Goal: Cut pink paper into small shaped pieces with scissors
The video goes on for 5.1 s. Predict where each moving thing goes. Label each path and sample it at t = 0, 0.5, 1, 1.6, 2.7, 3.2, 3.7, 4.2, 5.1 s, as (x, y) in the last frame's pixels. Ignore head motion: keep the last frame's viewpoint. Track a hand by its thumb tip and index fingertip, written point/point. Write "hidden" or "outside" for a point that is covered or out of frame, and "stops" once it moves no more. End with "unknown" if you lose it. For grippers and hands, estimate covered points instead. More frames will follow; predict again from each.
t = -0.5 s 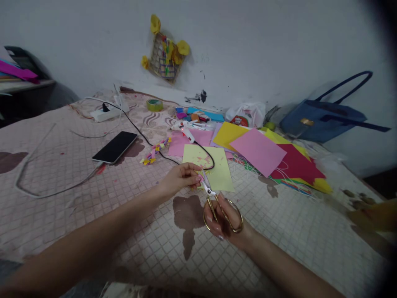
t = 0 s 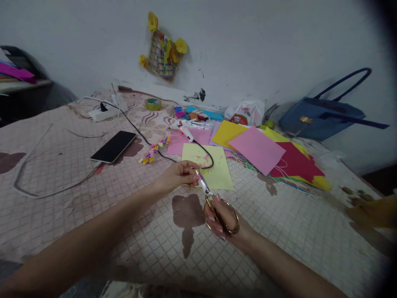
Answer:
gold-handled scissors: (212, 201) (221, 187) (221, 184) (226, 182) (214, 198) stops
small pink paper piece: (198, 178) (202, 183) (207, 187) (211, 184) (200, 168) (198, 169) (199, 170) (199, 171) (199, 177)
left hand: (200, 179)/(200, 169) (204, 182)/(202, 182) (208, 182)/(205, 183) (212, 182)/(210, 187) (196, 169)/(199, 167) (196, 170)/(200, 167) (197, 170)/(201, 168) (199, 170)/(201, 169) (202, 178)/(201, 169)
right hand: (216, 197)/(212, 221) (208, 195)/(211, 196) (211, 189)/(212, 192) (218, 183)/(216, 192) (219, 189)/(207, 218) (217, 190)/(207, 218) (216, 189)/(208, 217) (219, 188)/(209, 216) (215, 194)/(212, 219)

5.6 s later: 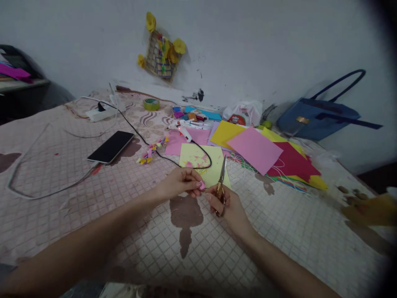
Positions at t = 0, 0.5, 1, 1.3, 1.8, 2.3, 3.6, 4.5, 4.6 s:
gold-handled scissors: (220, 188) (221, 185) (225, 183) (222, 184) (212, 199) stops
small pink paper piece: (202, 185) (207, 189) (211, 187) (205, 182) (196, 169) stops
left hand: (204, 185)/(202, 183) (204, 180)/(201, 182) (211, 185)/(209, 188) (205, 179)/(204, 182) (194, 169)/(196, 167) stops
right hand: (206, 196)/(209, 196) (209, 190)/(211, 194) (214, 187)/(214, 191) (214, 187)/(211, 194) (218, 191)/(206, 219) (216, 190)/(209, 220) stops

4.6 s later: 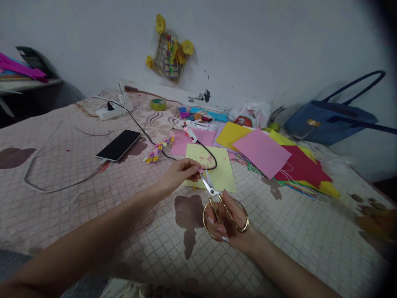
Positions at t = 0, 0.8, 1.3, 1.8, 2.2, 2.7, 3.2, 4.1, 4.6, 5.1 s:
gold-handled scissors: (218, 199) (219, 200) (219, 200) (219, 200) (219, 200) (217, 203) (215, 203) (213, 206) (225, 188) (228, 185)
small pink paper piece: (202, 171) (201, 170) (201, 171) (201, 171) (201, 174) (202, 177) (202, 179) (201, 179) (208, 191) (212, 189)
left hand: (201, 168)/(203, 169) (200, 167)/(202, 168) (200, 168)/(202, 168) (201, 168)/(202, 169) (205, 175)/(203, 167) (204, 180)/(203, 179) (204, 181)/(202, 179) (200, 181)/(200, 181) (212, 189)/(208, 188) (207, 175)/(207, 175)
right hand: (222, 191)/(215, 222) (223, 190)/(216, 221) (223, 190)/(217, 221) (223, 190)/(217, 221) (223, 190)/(217, 221) (221, 194)/(211, 224) (220, 197)/(209, 225) (215, 204)/(212, 228) (211, 195)/(214, 197) (217, 190)/(218, 195)

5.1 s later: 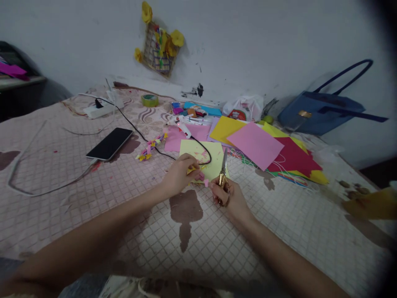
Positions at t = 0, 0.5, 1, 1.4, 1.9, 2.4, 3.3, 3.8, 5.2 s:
gold-handled scissors: (221, 178) (220, 180) (209, 194) (210, 194) (209, 193) (210, 193) (209, 194) (209, 197) (222, 178)
small pink paper piece: (206, 183) (202, 179) (195, 166) (194, 165) (195, 166) (194, 166) (195, 170) (195, 172) (206, 185)
left hand: (201, 170)/(200, 170) (206, 176)/(203, 181) (195, 167)/(195, 166) (193, 165)/(197, 163) (193, 165)/(197, 164) (194, 165)/(197, 165) (199, 172)/(198, 167) (199, 174)/(196, 171) (202, 173)/(204, 167)
right hand: (210, 184)/(212, 189) (210, 185)/(210, 193) (211, 189)/(202, 212) (217, 184)/(204, 216) (216, 185)/(205, 215) (215, 184)/(206, 214) (217, 185)/(202, 214) (212, 191)/(205, 216) (210, 186)/(210, 190)

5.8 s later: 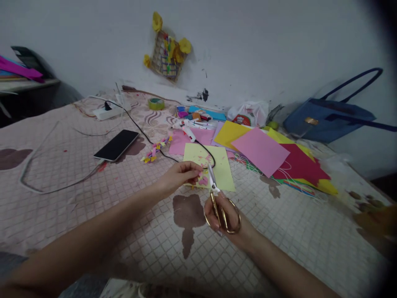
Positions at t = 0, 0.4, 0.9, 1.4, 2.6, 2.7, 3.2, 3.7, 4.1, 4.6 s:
gold-handled scissors: (217, 198) (217, 200) (217, 199) (217, 199) (217, 200) (217, 200) (215, 201) (213, 204) (215, 200) (224, 189)
small pink paper piece: (202, 172) (202, 170) (202, 171) (201, 170) (201, 172) (200, 172) (200, 177) (200, 178) (201, 180) (208, 191)
left hand: (201, 174)/(203, 172) (200, 171)/(203, 168) (201, 171)/(203, 169) (199, 168)/(202, 168) (201, 172)/(202, 168) (201, 172)/(203, 165) (202, 177)/(204, 170) (200, 179)/(203, 170) (198, 181)/(203, 171) (211, 187)/(207, 190)
right hand: (219, 193)/(206, 213) (222, 190)/(213, 221) (222, 189)/(213, 220) (221, 190)/(214, 222) (221, 190)/(215, 223) (220, 191)/(215, 223) (219, 195)/(210, 223) (216, 198)/(211, 225) (215, 199)/(212, 221) (211, 195)/(212, 199)

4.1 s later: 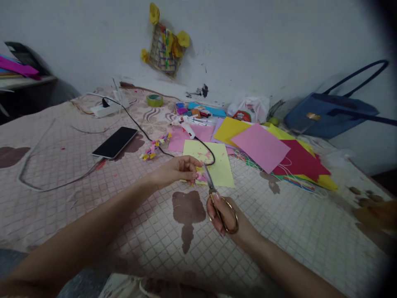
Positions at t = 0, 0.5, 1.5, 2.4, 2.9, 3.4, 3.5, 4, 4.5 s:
gold-handled scissors: (215, 196) (223, 185) (216, 193) (216, 195) (216, 196) (215, 196) (215, 196) (214, 198) (212, 200)
small pink paper piece: (200, 176) (207, 188) (200, 172) (200, 168) (199, 168) (199, 169) (199, 170) (201, 175) (200, 176)
left hand: (197, 177)/(202, 167) (210, 184)/(207, 186) (201, 172)/(203, 171) (198, 167)/(202, 165) (198, 166)/(201, 165) (200, 169)/(201, 163) (200, 169)/(201, 161) (202, 177)/(204, 167) (199, 179)/(203, 168)
right hand: (215, 195)/(211, 217) (210, 191)/(212, 195) (210, 198)/(205, 211) (219, 188)/(213, 218) (220, 188)/(214, 218) (219, 188)/(210, 217) (219, 188)/(209, 218) (221, 189)/(210, 219) (218, 192)/(211, 220)

